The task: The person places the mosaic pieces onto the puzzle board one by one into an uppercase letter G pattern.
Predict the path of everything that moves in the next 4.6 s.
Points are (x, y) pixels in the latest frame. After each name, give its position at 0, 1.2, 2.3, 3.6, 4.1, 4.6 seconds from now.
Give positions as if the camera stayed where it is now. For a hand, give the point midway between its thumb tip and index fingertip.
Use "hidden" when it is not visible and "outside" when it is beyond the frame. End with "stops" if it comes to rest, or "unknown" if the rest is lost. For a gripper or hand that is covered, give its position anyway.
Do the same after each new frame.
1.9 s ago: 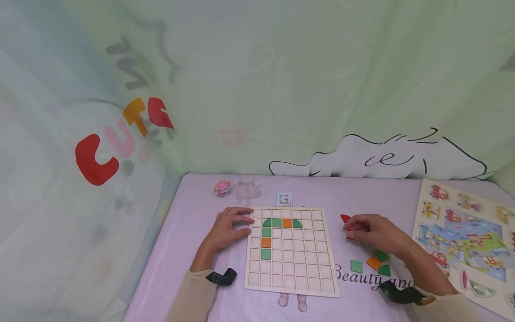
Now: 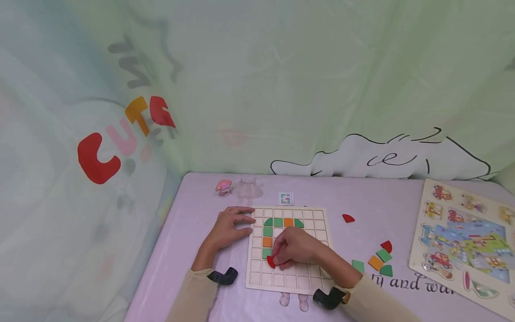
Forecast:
right hand: (284, 259) (283, 263) (284, 263) (314, 250) (349, 251) (362, 258)

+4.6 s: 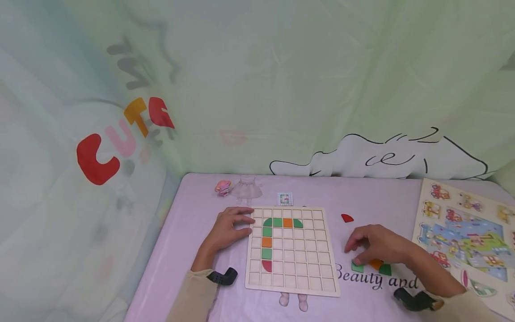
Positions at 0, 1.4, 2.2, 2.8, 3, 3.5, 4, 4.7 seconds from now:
light green square tile: (357, 267) (355, 262) (326, 247) (299, 255) (292, 257) (279, 263) (277, 267) (278, 267)
right hand: (361, 257) (364, 258) (337, 248) (310, 251) (303, 253) (292, 260) stops

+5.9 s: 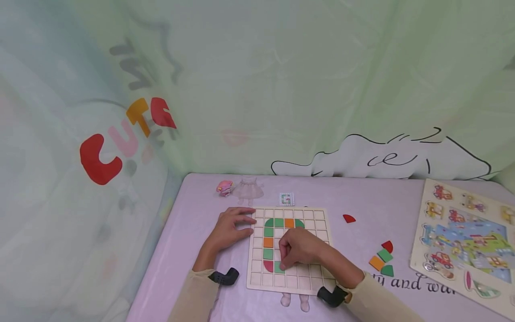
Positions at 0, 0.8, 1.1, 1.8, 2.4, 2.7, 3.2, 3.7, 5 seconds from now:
orange square tile: (377, 262) (377, 262) (377, 262) (376, 264) (366, 255) (366, 256) (367, 257) (365, 253) (326, 246)
right hand: (293, 263) (337, 250) (367, 250) (379, 256) (376, 254) (377, 254) (378, 257) (377, 253) (338, 245)

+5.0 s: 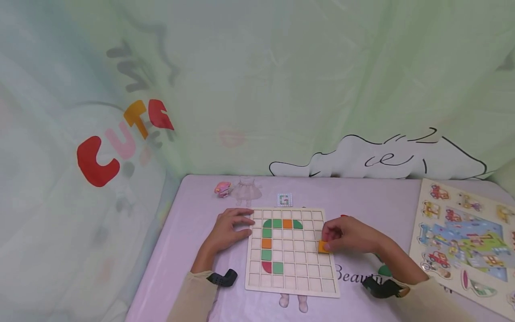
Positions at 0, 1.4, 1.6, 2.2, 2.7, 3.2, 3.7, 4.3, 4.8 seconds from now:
orange square tile: (323, 247) (290, 266) stops
right hand: (336, 245) (302, 261) (301, 264) (301, 265) (302, 265) (303, 265) (326, 258) (380, 262) (385, 263)

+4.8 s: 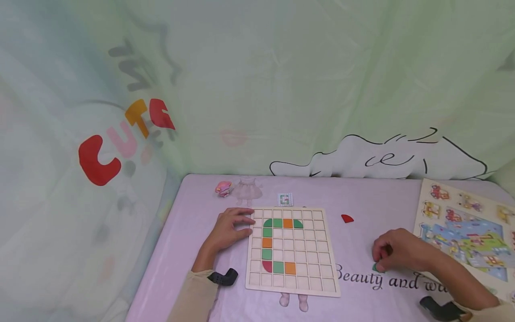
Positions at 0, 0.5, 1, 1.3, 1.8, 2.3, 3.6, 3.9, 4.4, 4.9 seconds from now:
green quarter-circle tile: (377, 267) (364, 259) (361, 262) (357, 260) (327, 261) (306, 262) (301, 269) stops
right hand: (385, 263) (376, 259) (373, 263) (367, 262) (339, 260) (318, 263) (314, 266) stops

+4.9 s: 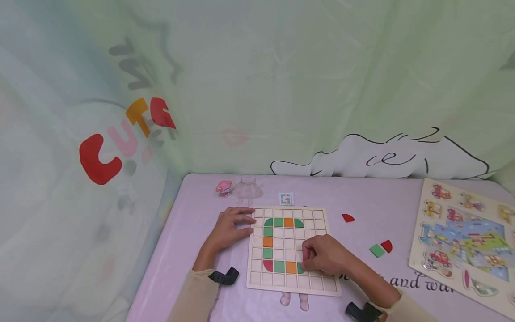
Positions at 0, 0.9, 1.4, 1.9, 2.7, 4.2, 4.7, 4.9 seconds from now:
light green square tile: (377, 250) (377, 250) (377, 250) (376, 250) (375, 249) (318, 246) (302, 253) (303, 255)
right hand: (314, 264) (370, 245) (386, 251) (384, 250) (384, 250) (328, 244) (314, 250) (314, 252)

